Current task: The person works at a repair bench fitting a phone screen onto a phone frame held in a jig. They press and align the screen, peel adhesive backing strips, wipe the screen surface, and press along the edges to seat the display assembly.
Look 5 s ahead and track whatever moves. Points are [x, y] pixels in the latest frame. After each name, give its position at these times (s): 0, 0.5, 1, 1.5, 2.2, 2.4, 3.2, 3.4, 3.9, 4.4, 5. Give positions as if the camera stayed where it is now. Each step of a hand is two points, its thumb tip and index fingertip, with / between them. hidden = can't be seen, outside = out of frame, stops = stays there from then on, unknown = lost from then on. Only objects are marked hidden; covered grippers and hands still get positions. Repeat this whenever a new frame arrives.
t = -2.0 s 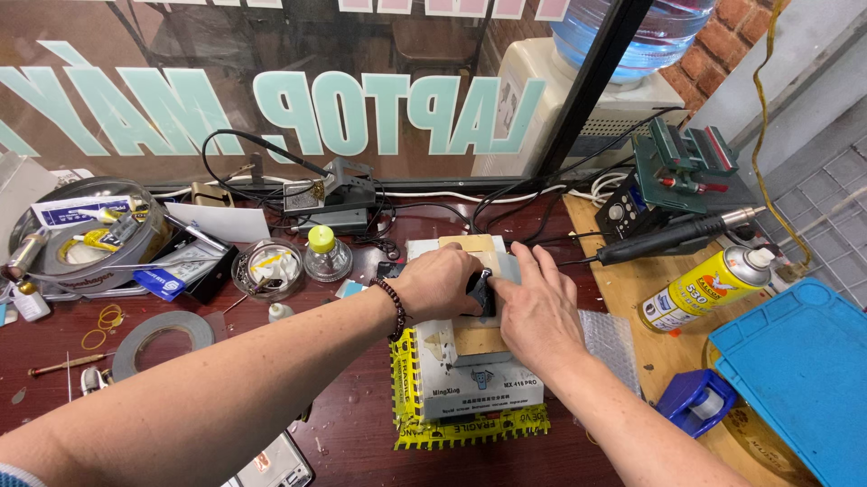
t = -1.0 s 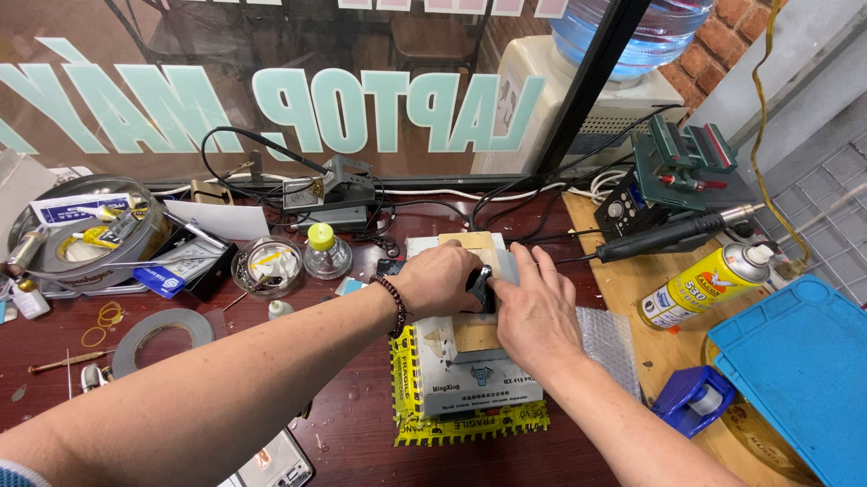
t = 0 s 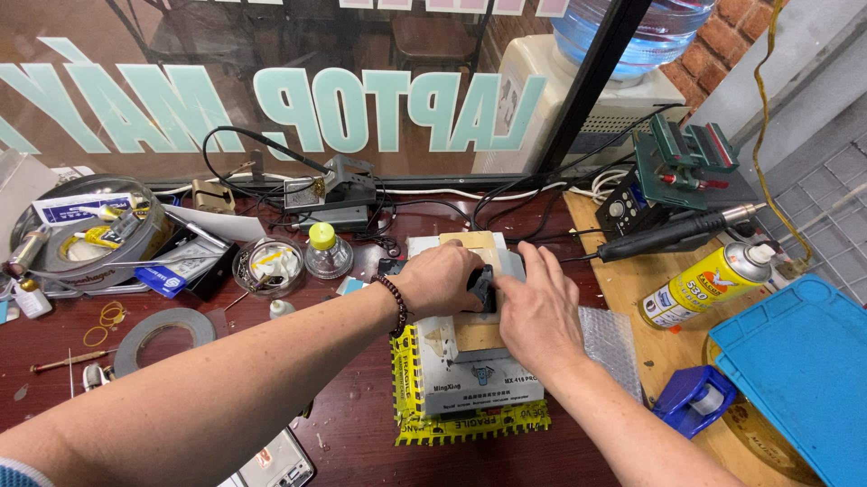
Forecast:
right hand: [511, 299]/[497, 280] [508, 291]/[497, 273] [510, 288]/[509, 270] [515, 309]/[490, 274] [485, 288]/[487, 280] [486, 282]/[488, 279] [497, 289]/[501, 288] [496, 301]/[498, 298] [498, 293]/[493, 291] [562, 317]/[563, 316] [524, 365]/[535, 371]

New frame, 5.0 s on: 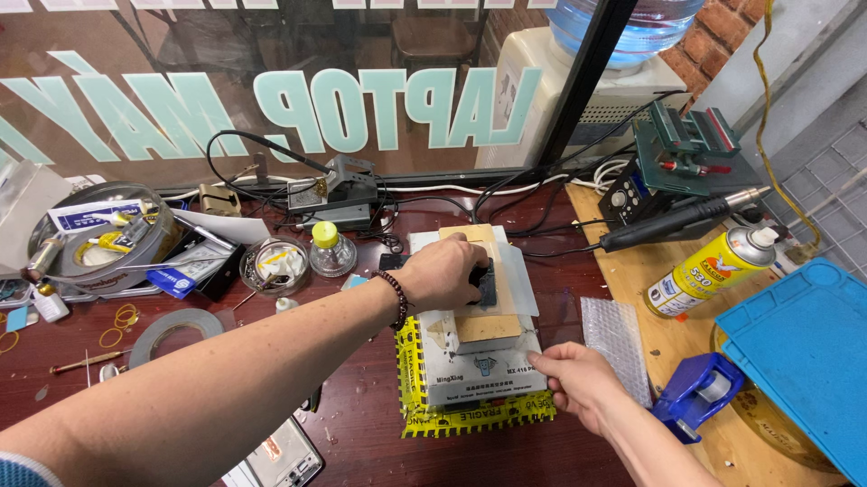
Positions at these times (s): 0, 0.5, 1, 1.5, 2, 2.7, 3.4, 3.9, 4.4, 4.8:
right hand: [532, 360]/[543, 366] [553, 360]/[546, 360] [523, 294]/[499, 265] [528, 292]/[502, 271] [522, 292]/[499, 273] [494, 281]/[493, 276] [494, 276]/[489, 271] [495, 280]/[494, 272] [502, 283]/[506, 279] [504, 265]/[506, 264]

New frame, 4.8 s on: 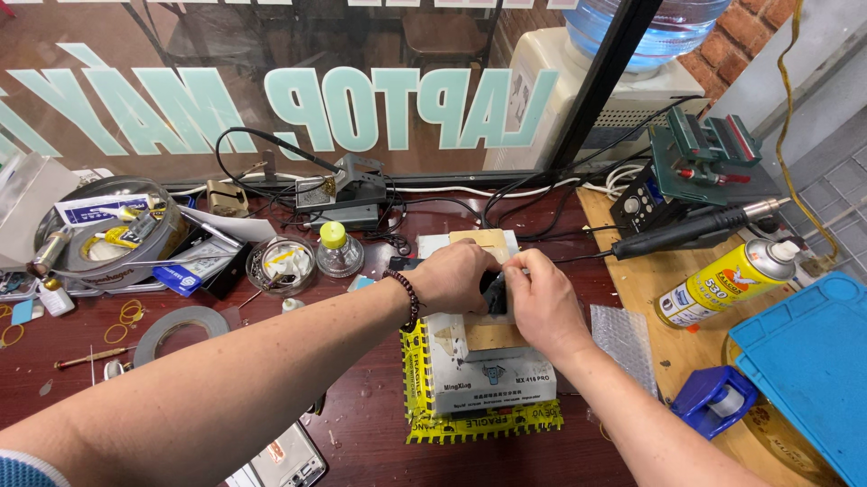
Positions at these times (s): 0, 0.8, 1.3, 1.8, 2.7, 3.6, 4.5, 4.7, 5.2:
black phone screen: [494, 291] [494, 290] [493, 293] [477, 288] [493, 286] [501, 289] stops
left hand: [479, 312]/[498, 277] [479, 308]/[493, 280] [479, 307]/[494, 284] [461, 303]/[481, 273] [476, 303]/[492, 272] [485, 304]/[501, 277] stops
right hand: [512, 269]/[514, 268] [518, 284]/[521, 293] [562, 295]/[547, 284] [599, 342]/[587, 325] [553, 352]/[553, 356] [578, 359]/[575, 359] [540, 318]/[513, 287] [541, 302]/[512, 268] [543, 304]/[521, 279]

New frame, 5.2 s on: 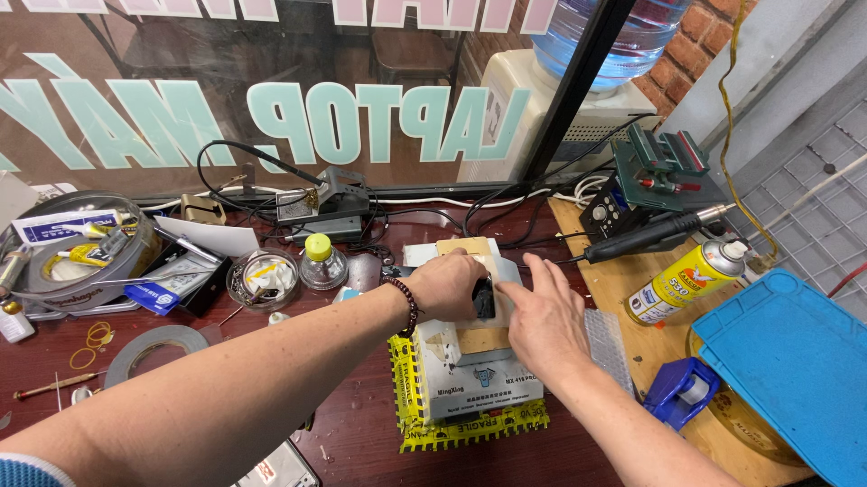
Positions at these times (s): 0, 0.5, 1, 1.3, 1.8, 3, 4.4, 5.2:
right hand: [522, 309]/[499, 285] [507, 300]/[495, 288] [490, 312]/[486, 301] [492, 308]/[483, 288] [489, 293]/[489, 290] [488, 294]/[487, 290] [493, 299]/[492, 297] [505, 305]/[506, 305]

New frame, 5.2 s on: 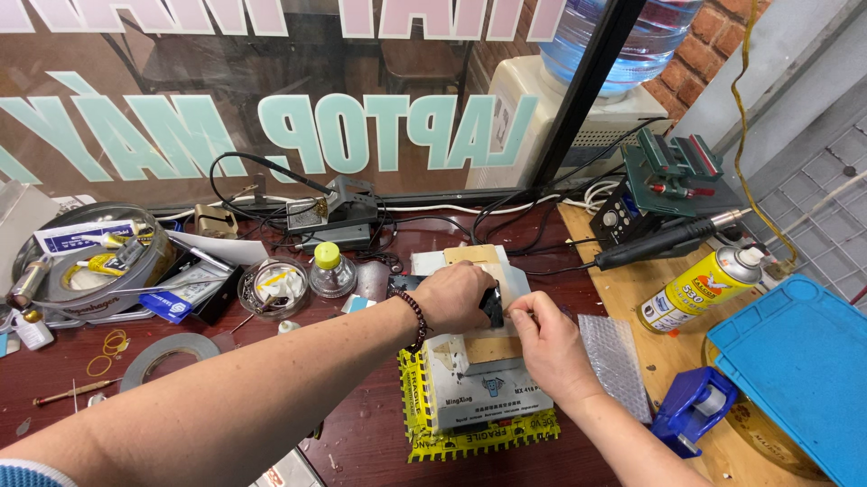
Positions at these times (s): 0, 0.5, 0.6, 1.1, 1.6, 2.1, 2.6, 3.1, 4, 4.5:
right hand: [515, 312]/[516, 313] [551, 308]/[558, 276] [569, 313]/[572, 287] [541, 370]/[550, 339] [552, 377]/[546, 367] [565, 372]/[555, 357] [530, 315]/[508, 289] [523, 315]/[505, 298] [524, 329]/[503, 302] [524, 331]/[502, 298]

